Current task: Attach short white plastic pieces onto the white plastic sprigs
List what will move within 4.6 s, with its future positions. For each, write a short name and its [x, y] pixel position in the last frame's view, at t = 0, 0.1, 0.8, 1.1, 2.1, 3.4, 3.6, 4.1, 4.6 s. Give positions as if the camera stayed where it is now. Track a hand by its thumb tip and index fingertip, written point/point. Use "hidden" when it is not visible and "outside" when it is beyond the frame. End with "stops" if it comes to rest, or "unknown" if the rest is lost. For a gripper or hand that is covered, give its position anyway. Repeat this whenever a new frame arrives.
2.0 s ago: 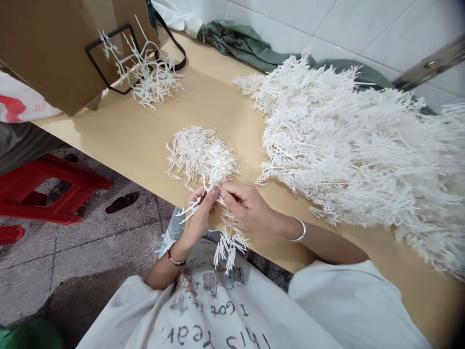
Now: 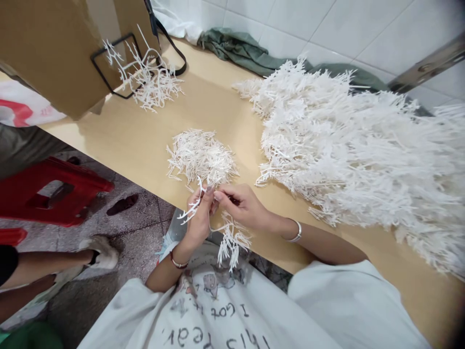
white branched plastic sprig: [218, 223] [218, 223] [214, 223] [215, 230] [205, 202] [193, 198] [197, 198] [192, 212] [192, 197]
short white plastic piece: hidden hidden hidden hidden hidden hidden hidden [240, 199] [225, 171]
left hand: [213, 187]/[211, 200] [212, 187]/[210, 202] [190, 180]/[193, 200] [178, 182]/[181, 215] [152, 177]/[187, 185] [209, 195]/[207, 187] [214, 200]/[212, 195] [206, 205]/[202, 216] [210, 193]/[206, 197]
right hand: [214, 195]/[218, 209] [215, 194]/[221, 209] [222, 173]/[231, 183] [221, 170]/[222, 159] [217, 202]/[218, 213] [217, 189]/[225, 203] [217, 188]/[218, 198] [232, 186]/[242, 203] [225, 173]/[231, 185]

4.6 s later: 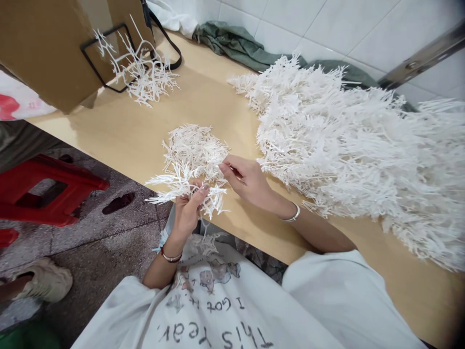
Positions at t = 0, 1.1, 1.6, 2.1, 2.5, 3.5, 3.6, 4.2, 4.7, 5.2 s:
white branched plastic sprig: [189, 191] [197, 199] [202, 197] [195, 200] [183, 195] [189, 190] [187, 191] [177, 195] [179, 190] [172, 189]
left hand: [206, 186]/[202, 190] [208, 200]/[207, 205] [211, 192]/[210, 209] [210, 190]/[206, 209] [199, 184]/[196, 196] [217, 193]/[208, 186] [217, 191]/[208, 186] [201, 190]/[194, 191] [206, 186]/[198, 186] [196, 185]/[191, 186]
right hand: [221, 166]/[227, 178] [213, 201]/[228, 213] [221, 184]/[230, 199] [229, 179]/[234, 197] [219, 166]/[221, 170] [215, 179]/[227, 195] [217, 177]/[226, 194] [231, 151]/[236, 164] [225, 178]/[214, 177] [237, 159]/[239, 169]

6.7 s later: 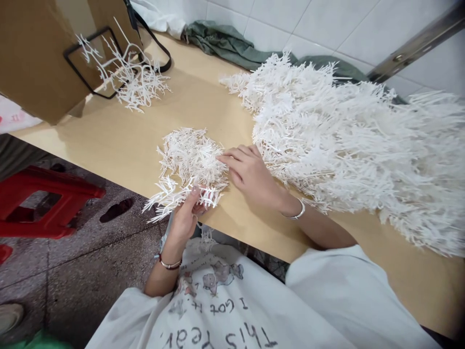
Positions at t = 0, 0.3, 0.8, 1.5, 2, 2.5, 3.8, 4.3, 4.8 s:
white branched plastic sprig: [182, 197] [183, 198] [206, 217] [204, 208] [195, 226] [201, 232] [196, 233] [202, 226] [210, 223]
left hand: [199, 186]/[203, 189] [193, 184]/[205, 189] [223, 221]/[224, 228] [197, 213]/[212, 205] [187, 253]/[165, 214] unknown
right hand: [230, 164]/[216, 162] [216, 187]/[214, 182] [214, 205]/[211, 202] [221, 200]/[225, 208] [219, 223]/[223, 229] [211, 214]/[210, 214] [215, 186]/[233, 197] [212, 182]/[222, 180] [207, 195]/[218, 208]

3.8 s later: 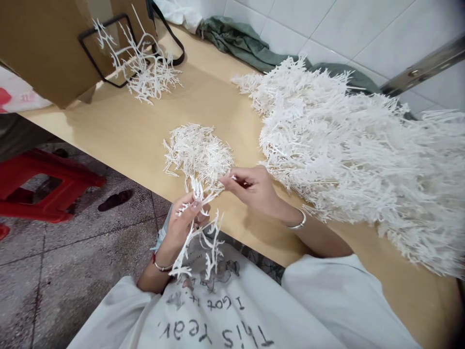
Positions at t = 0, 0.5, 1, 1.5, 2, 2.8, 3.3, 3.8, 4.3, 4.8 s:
white branched plastic sprig: [198, 228] [203, 222] [211, 220] [207, 219] [207, 222] [206, 226] [189, 226] [200, 214] [198, 226] [194, 220]
left hand: [198, 199]/[195, 213] [203, 190]/[202, 204] [210, 194]/[211, 208] [208, 196]/[203, 211] [208, 197]/[203, 214] [207, 197]/[203, 211] [193, 186]/[191, 201] [197, 183]/[198, 194] [207, 187]/[202, 200] [188, 175]/[194, 192]
right hand: [221, 183]/[236, 196] [217, 180]/[226, 178] [211, 191]/[220, 206] [209, 192]/[216, 203] [213, 190]/[208, 194] [210, 198]/[220, 209] [218, 184]/[228, 198] [218, 174]/[224, 164] [217, 201]/[228, 211] [223, 171]/[220, 169]

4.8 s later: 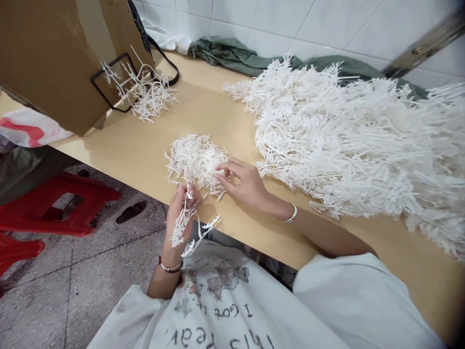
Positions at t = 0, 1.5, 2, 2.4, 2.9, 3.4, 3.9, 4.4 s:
white branched plastic sprig: [192, 223] [196, 234] [196, 221] [202, 232] [194, 229] [200, 225] [210, 216] [214, 220]
left hand: [184, 182]/[191, 197] [185, 230]/[190, 241] [194, 222]/[198, 238] [180, 212]/[187, 209] [194, 212]/[198, 200] [199, 211]/[199, 209] [207, 205]/[208, 208] [209, 199]/[210, 207]
right hand: [218, 175]/[216, 173] [198, 239]/[193, 226] [202, 224]/[202, 219] [202, 225]/[199, 220] [202, 220]/[206, 212] [204, 213]/[205, 210] [206, 201]/[218, 209] [211, 191]/[228, 205]

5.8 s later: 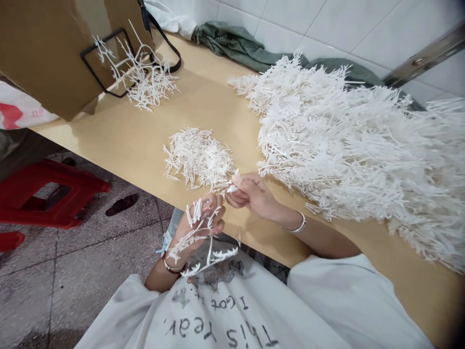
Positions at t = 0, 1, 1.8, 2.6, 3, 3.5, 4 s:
white branched plastic sprig: [200, 238] [209, 218] [214, 220] [210, 222] [201, 234] [212, 245] [203, 239]
short white plastic piece: hidden hidden hidden hidden hidden [236, 203] [227, 162]
left hand: [210, 199]/[201, 215] [206, 188]/[206, 199] [208, 190]/[204, 205] [209, 193]/[210, 204] [220, 213]/[212, 222] [215, 211]/[211, 222] [206, 199]/[207, 212]
right hand: [232, 176]/[249, 196] [203, 219]/[219, 207] [214, 201]/[214, 202] [214, 197]/[229, 205] [214, 205]/[231, 215] [233, 196]/[242, 215] [225, 166]/[237, 178]

